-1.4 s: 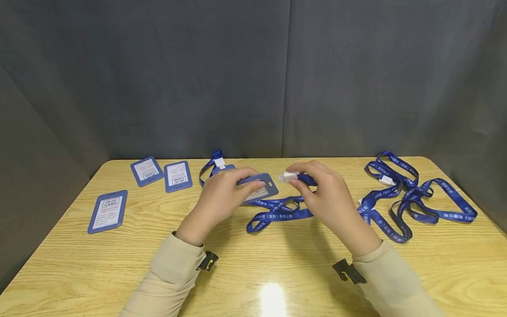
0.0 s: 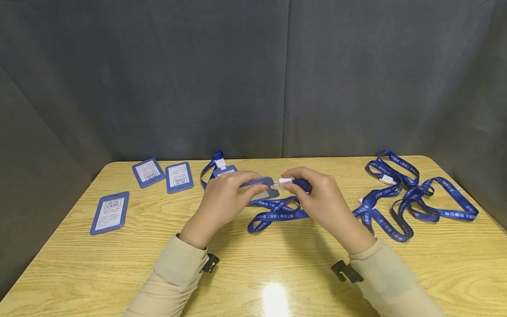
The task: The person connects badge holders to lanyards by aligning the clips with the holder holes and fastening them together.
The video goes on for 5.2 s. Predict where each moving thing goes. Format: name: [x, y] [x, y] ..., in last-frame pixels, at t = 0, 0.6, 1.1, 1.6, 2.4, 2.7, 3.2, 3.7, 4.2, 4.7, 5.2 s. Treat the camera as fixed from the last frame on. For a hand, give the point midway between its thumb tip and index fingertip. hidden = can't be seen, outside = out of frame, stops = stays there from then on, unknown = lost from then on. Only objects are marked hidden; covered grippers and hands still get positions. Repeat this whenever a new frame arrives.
blue badge holder: [258, 189] [263, 190] [264, 189] [264, 189] [243, 176] [244, 179] [255, 184] [258, 174] [259, 174] [268, 179] [267, 181]
blue lanyard with white clip: [277, 210] [277, 210] [276, 209] [277, 209] [284, 204] stops
left hand: [266, 183] [268, 182] [270, 184] [270, 183] [247, 165] [247, 163] [255, 166] [256, 157] [254, 158] [261, 167] [260, 169]
right hand: [284, 180] [285, 181] [283, 183] [284, 180] [305, 165] [303, 166] [302, 167] [300, 167] [299, 168] [297, 170] [294, 172]

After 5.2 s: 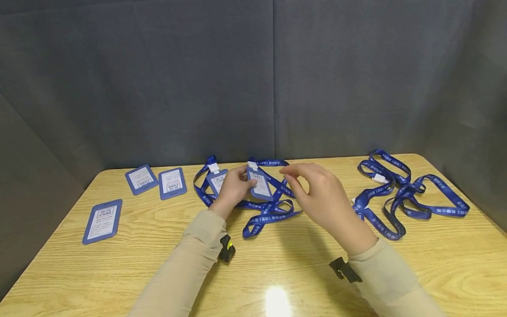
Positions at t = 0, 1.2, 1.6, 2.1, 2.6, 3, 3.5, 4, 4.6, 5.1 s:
blue badge holder: [103, 221] [103, 221] [103, 221] [103, 221] [103, 221] [103, 221] [103, 218] [107, 220] [123, 203] [147, 182]
left hand: [253, 172] [250, 181] [222, 190] [173, 198] [143, 195] [120, 199] [110, 208] [116, 215] [127, 187] [151, 169]

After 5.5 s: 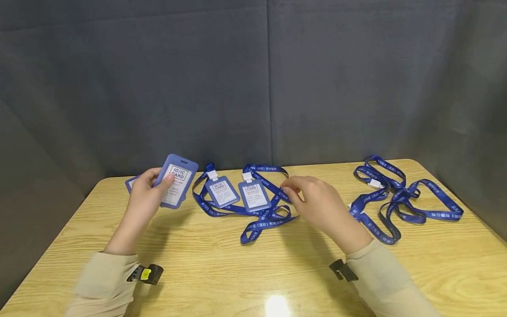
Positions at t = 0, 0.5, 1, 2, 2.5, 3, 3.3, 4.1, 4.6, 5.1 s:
blue badge holder: [174, 181] [200, 175] [208, 180] [216, 188] [217, 189] [220, 190] [219, 190] [214, 188] [216, 189] [219, 189]
blue lanyard with white clip: [399, 210] [399, 210] [399, 210] [378, 223] [373, 224] [371, 223] [370, 222] [367, 210] [363, 203] [358, 196]
left hand: [176, 171] [199, 165] [210, 169] [218, 173] [220, 175] [221, 175] [220, 174] [216, 172] [218, 173] [221, 175]
right hand: [283, 187] [302, 176] [333, 166] [364, 208] [355, 209] [351, 211] [352, 209] [355, 182] [354, 163] [359, 145]

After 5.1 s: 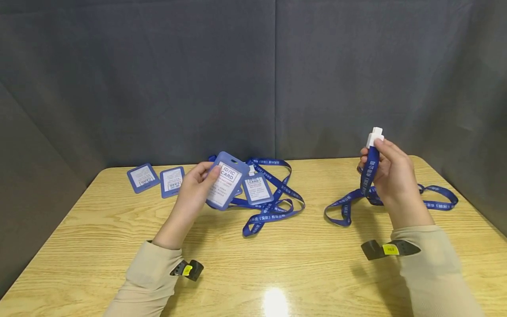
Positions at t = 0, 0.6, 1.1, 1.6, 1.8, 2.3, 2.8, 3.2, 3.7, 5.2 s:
blue badge holder: [225, 180] [230, 184] [236, 190] [237, 191] [237, 192] [240, 196] [241, 203] [244, 203] [245, 204] [258, 203]
blue lanyard with white clip: [368, 190] [364, 195] [385, 195] [385, 202] [384, 202] [378, 204] [374, 205] stops
left hand: [224, 168] [231, 171] [239, 177] [241, 179] [240, 179] [243, 183] [248, 190] [249, 190] [252, 191] [261, 189]
right hand: [366, 140] [354, 138] [329, 148] [301, 171] [295, 176] [282, 186] [274, 193] [273, 194] [273, 194] [280, 193]

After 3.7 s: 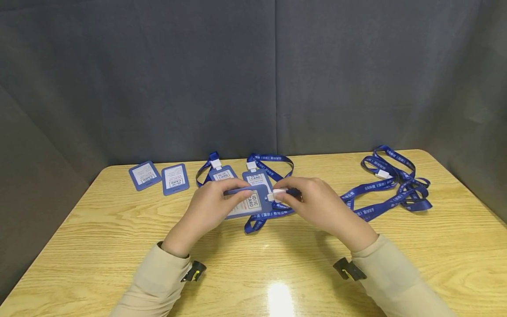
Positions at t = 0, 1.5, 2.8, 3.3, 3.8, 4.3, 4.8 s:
blue badge holder: [246, 202] [257, 201] [258, 204] [259, 195] [273, 181] [286, 174] [293, 175]
blue lanyard with white clip: [378, 202] [373, 201] [378, 200] [338, 208] [341, 206] [344, 199] [339, 190]
left hand: [253, 189] [263, 186] [260, 187] [257, 176] [270, 163] [278, 159] [284, 163]
right hand: [275, 191] [282, 190] [290, 172] [306, 158] [317, 151] [330, 146] [326, 147]

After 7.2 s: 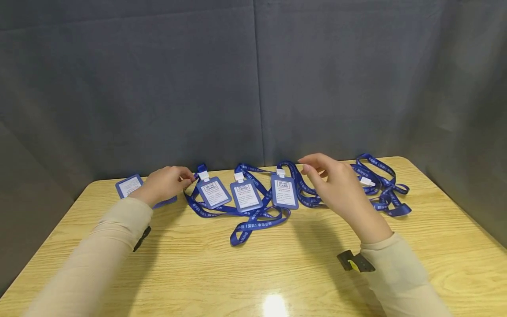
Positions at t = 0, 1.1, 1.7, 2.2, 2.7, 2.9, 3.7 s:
blue badge holder: [166, 199] [168, 200] [166, 197] [162, 199] [178, 202] [188, 197] [193, 201]
left hand: [197, 179] [173, 196] [176, 195] [175, 193] [192, 195] [198, 190] [211, 189]
right hand: [301, 164] [293, 172] [329, 151] [371, 137] [371, 137] [371, 137] [355, 144]

